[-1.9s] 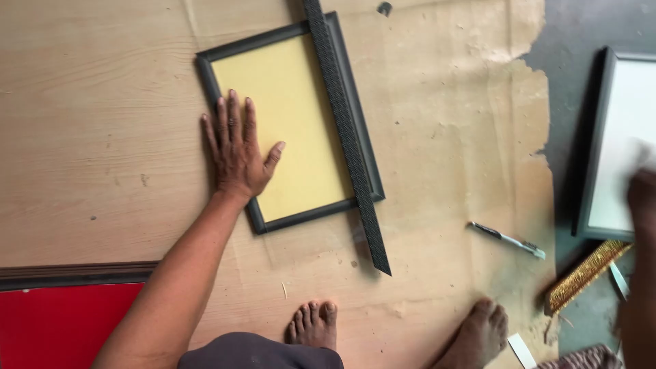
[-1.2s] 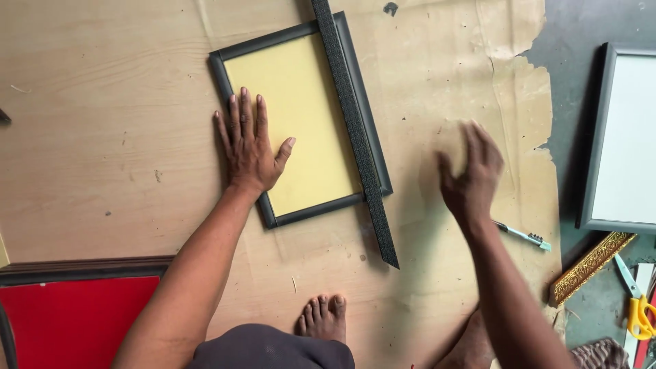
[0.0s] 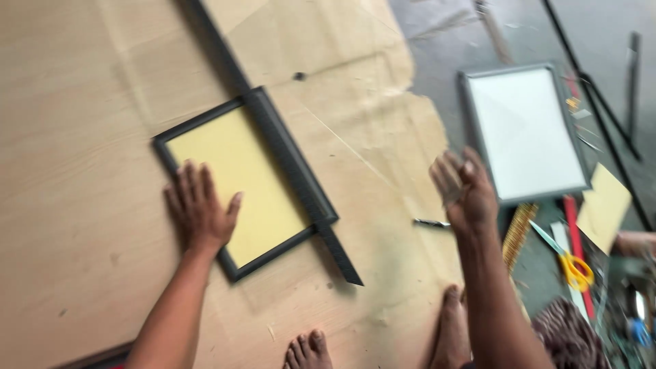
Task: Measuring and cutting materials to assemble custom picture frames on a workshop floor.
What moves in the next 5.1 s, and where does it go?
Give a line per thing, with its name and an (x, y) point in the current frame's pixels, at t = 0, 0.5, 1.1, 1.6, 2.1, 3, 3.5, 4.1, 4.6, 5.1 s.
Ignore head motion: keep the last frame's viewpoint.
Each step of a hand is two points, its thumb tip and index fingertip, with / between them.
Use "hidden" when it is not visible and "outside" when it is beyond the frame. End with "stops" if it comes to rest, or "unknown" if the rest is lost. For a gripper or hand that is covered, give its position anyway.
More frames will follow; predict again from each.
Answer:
black picture frame: (246, 182) (246, 182) (246, 182) (246, 182) (246, 182) (226, 190) (233, 204) (171, 245) (154, 229) (155, 246)
yellow backing sheet: (242, 184) (242, 184) (242, 184) (242, 184) (242, 184) (217, 192) (225, 206) (173, 246) (155, 230) (153, 248)
long black moulding strip: (266, 123) (266, 123) (266, 123) (266, 123) (307, 168) (366, 154) stops
large clear glass sheet: (430, 87) (525, 121) (516, 173) stops
left hand: (241, 194)/(203, 164) (240, 197)/(201, 163) (232, 199)/(195, 173) (233, 230)/(203, 202) (224, 220)/(195, 190) (219, 219)/(192, 194) (175, 220)/(162, 216) (176, 279)/(177, 262) outside/(241, 368) (96, 290)/(23, 315)
right hand: (471, 166)/(467, 151) (576, 196)/(575, 186) (419, 209)/(418, 196) (374, 205)/(382, 203) (351, 234)/(348, 206) (299, 205)/(306, 180) (277, 203)/(287, 191) (209, 310)/(213, 302) (496, 203)/(496, 206) (407, 223)/(419, 215)

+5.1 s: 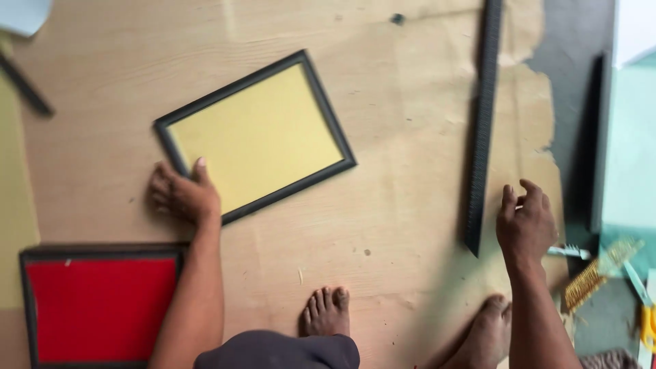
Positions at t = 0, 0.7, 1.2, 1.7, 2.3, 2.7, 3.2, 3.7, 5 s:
black picture frame: (256, 138) (263, 138) (282, 162) (288, 165) stops
yellow backing sheet: (256, 138) (261, 139) (276, 164) (282, 165) stops
long black moulding strip: (484, 118) (537, 152) (325, 125) (325, 150) (325, 150) (341, 133) (348, 136) (352, 139) (336, 134)
left hand: (202, 162)/(152, 163) (204, 165)/(186, 154) (215, 171)/(197, 157) (219, 171)/(200, 158) (224, 182)/(205, 167) (230, 177)/(241, 156) (351, 162)/(336, 114) (357, 189)/(346, 118) (352, 192)/(334, 122)
right hand: (507, 190)/(523, 186) (512, 201)/(528, 179) (366, 219)/(379, 205) (492, 144)/(499, 147) (467, 166)/(506, 142) (352, 235)/(374, 205) (358, 245)/(379, 214) (359, 247)/(382, 216) (454, 309)/(460, 302)

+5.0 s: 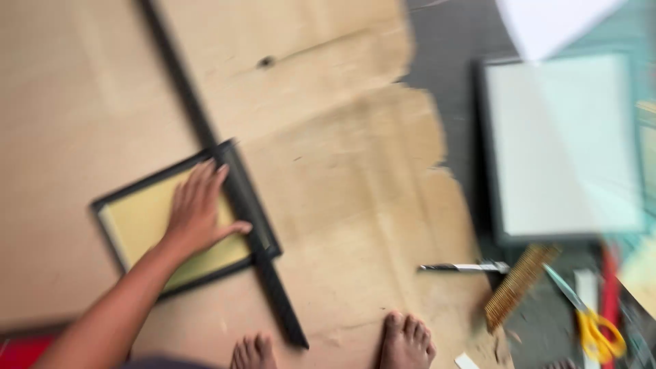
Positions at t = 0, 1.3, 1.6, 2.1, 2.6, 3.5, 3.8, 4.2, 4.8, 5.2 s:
glass cutter: (463, 268) (463, 268) (463, 268) (463, 268) (463, 268) (463, 268) (463, 268) (488, 282) (483, 285) (457, 312)
grey frame with white backing: hidden hidden (291, 17) (297, 40) (295, 48) (283, 126) stops
left hand: (244, 233)/(216, 170) (239, 233)/(215, 172) (236, 229)/(210, 165) (240, 227)/(214, 164) (242, 226)/(217, 163) (259, 232)/(234, 163) (264, 231)/(237, 163) (265, 231)/(241, 163) (269, 232)/(245, 164) (271, 229)/(247, 163)
right hand: (384, 328)/(391, 319) (382, 308)/(388, 292) (309, 93)/(297, 82) (315, 89)/(308, 85) (316, 90)/(313, 94) (428, 257)/(424, 235) (465, 285)/(455, 259) (472, 298)/(463, 275) (481, 299)/(491, 292) (447, 318)/(438, 295)

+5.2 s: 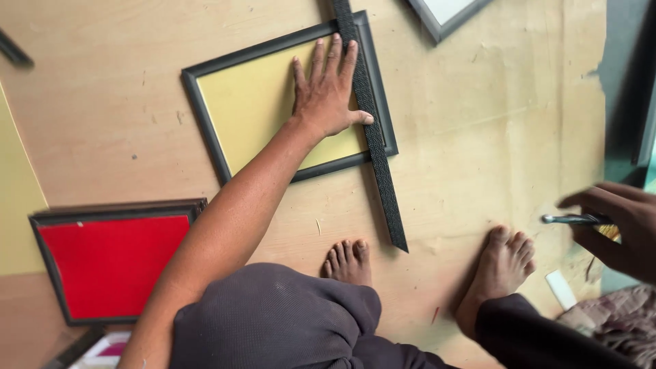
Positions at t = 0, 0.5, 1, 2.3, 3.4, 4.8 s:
long black moulding strip: (369, 113) (378, 118) (373, 117) (370, 99) stops
glass cutter: (582, 219) (397, 172) (391, 181) (446, 163) (384, 87) (421, 197)
right hand: (572, 224)/(562, 203) (379, 185)/(398, 156) (377, 187)/(395, 153) (423, 160)/(416, 159) (375, 87)/(378, 68) (403, 176)/(400, 161)

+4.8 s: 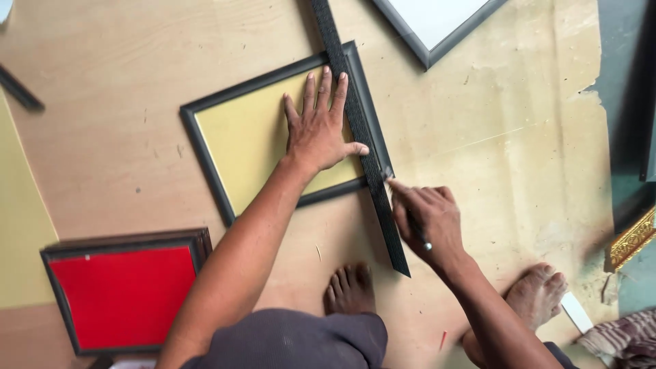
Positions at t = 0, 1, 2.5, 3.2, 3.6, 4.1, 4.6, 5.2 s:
black picture frame: (287, 135) (287, 135) (262, 145) (271, 140) (276, 142) stops
yellow backing sheet: (279, 137) (279, 137) (258, 144) (263, 139) (262, 138) (259, 142) outside (257, 133)
long black moulding strip: (359, 123) (359, 123) (337, 92) (341, 103) (346, 102) (353, 102) (359, 102) (446, 86)
glass cutter: (412, 220) (440, 117) (430, 141) stops
left hand: (366, 156)/(339, 74) (342, 153)/(322, 109) (179, 163)/(198, 149) (186, 156)/(202, 152) (190, 153)/(194, 159) (189, 154)/(191, 150) outside (186, 147)/(188, 146)
right hand: (396, 197)/(393, 182) (426, 123)/(438, 107) (371, 166)/(381, 130) (371, 164)/(381, 127) (374, 162)/(384, 127) (376, 160)/(387, 127) (382, 158)/(391, 125) (434, 146)/(452, 120)

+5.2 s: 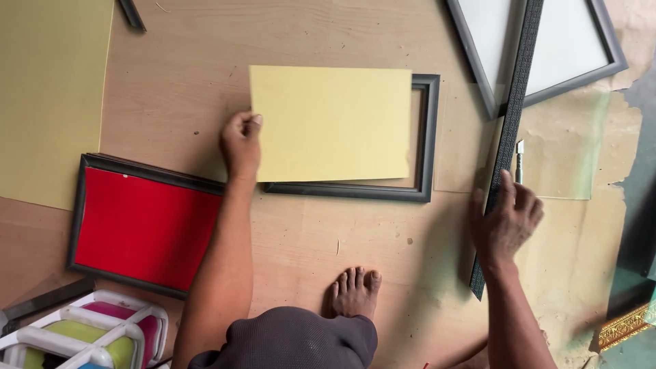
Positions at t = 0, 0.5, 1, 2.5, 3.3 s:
black picture frame: (352, 136) (352, 136) (352, 136) (351, 119) (351, 117)
yellow backing sheet: (331, 124) (349, 128) (386, 80) (368, 135) (351, 117)
long black moulding strip: (507, 138) (512, 91) stops
left hand: (258, 117)/(259, 117) (265, 142)/(268, 115) (262, 84)/(260, 72) (276, 112)/(252, 87) (279, 128)/(262, 113)
right hand: (474, 189)/(499, 172) (396, 195)/(414, 162) (436, 162)/(446, 148) (428, 133)/(431, 122) (397, 124)/(422, 87)

